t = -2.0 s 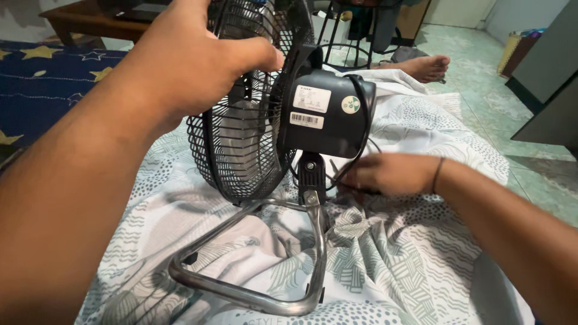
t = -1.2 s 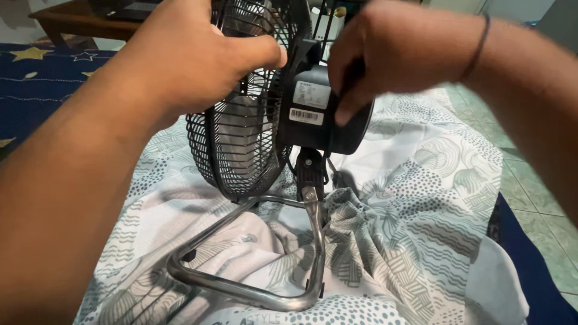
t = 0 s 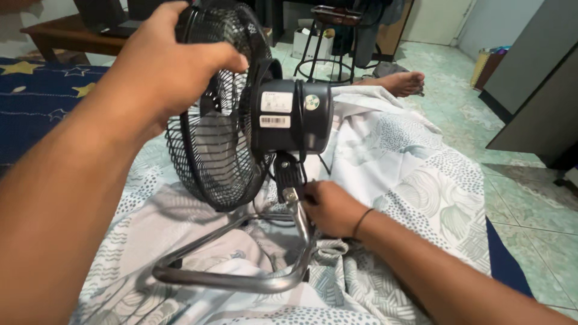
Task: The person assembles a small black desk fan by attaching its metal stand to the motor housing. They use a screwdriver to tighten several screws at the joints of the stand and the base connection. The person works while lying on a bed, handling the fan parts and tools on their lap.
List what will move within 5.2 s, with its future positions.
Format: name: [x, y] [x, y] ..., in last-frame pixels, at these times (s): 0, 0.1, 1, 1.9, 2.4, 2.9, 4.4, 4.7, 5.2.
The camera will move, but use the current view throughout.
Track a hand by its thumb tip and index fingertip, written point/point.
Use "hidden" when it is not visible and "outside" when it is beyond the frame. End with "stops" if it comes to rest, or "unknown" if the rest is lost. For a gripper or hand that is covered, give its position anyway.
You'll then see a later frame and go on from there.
black desk fan with metal stand: [246, 140] [245, 139] [246, 140] [245, 131] [249, 150] [242, 145] [253, 152] [252, 149] [263, 145]
black fan power cord: [303, 153] [303, 152] [309, 140] [303, 125] [309, 112] [308, 130] [313, 127] stops
left hand: [235, 65]/[206, 10] [235, 62]/[209, 8] [234, 62]/[211, 20] [234, 55]/[209, 23] [240, 76]/[218, 41] [226, 69]/[204, 32] [245, 83]/[222, 37] [240, 80]/[214, 19] [242, 75]/[218, 17]
right hand: [303, 206]/[302, 202] [304, 198]/[310, 187] [292, 179]/[291, 170] [301, 150]/[306, 161] [304, 84]/[308, 78] [307, 137]/[311, 146] [312, 73]/[307, 84] [336, 81]/[317, 87] [328, 109]/[317, 111]

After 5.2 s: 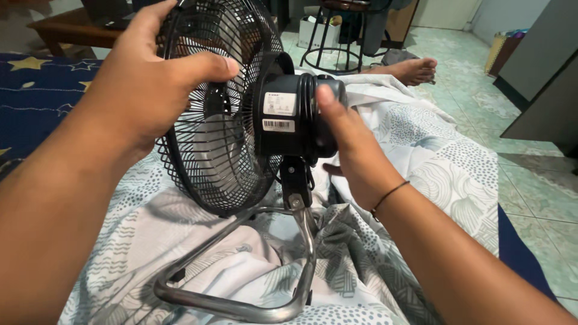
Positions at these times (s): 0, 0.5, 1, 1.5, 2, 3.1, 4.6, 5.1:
black desk fan with metal stand: [255, 140] [287, 133] [308, 124] [282, 114] [285, 100] [285, 115] [284, 135] [284, 133]
left hand: [228, 67]/[205, 5] [235, 31]/[240, 14] [206, 91]/[241, 93] [205, 86]/[211, 86] [224, 65]/[208, 58] [174, 68]/[210, 72] [189, 86]/[201, 108] [209, 78]/[209, 99]
right hand: [322, 102]/[313, 105] [336, 99]/[316, 103] [338, 108]/[315, 115] [309, 91]/[292, 105] [376, 44]/[353, 71] [393, 84]/[366, 88] [396, 100]/[371, 127] [369, 91]/[365, 112]

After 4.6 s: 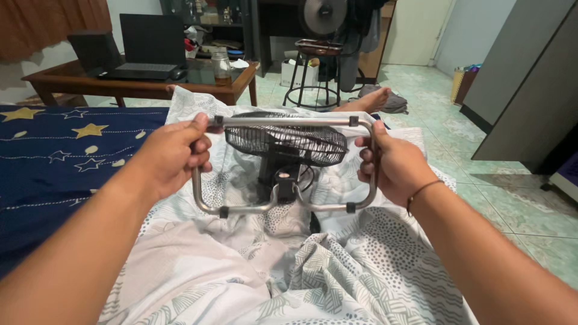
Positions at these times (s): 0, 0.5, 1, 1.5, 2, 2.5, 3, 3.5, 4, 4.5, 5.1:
black desk fan with metal stand: [285, 158] [286, 156] [288, 160] [290, 155] [292, 157] [289, 156] [296, 164] [284, 159] [286, 136] stops
left hand: [204, 118]/[213, 138] [221, 111]/[220, 129] [237, 122]/[229, 130] [229, 201]/[229, 203] [235, 200]/[226, 202] [223, 186]/[218, 183] [222, 108]/[217, 158] [242, 124]/[248, 138] [233, 152]/[239, 137] [234, 160]/[226, 130] [237, 177]/[222, 135]
right hand: [379, 123]/[361, 147] [356, 116]/[355, 134] [358, 122]/[359, 143] [366, 117]/[371, 141] [364, 158]/[368, 158] [354, 204]/[364, 168] [381, 125]/[355, 177] [338, 130]/[331, 152] [343, 145]/[346, 125] [348, 162]/[358, 125] [344, 179]/[363, 135]

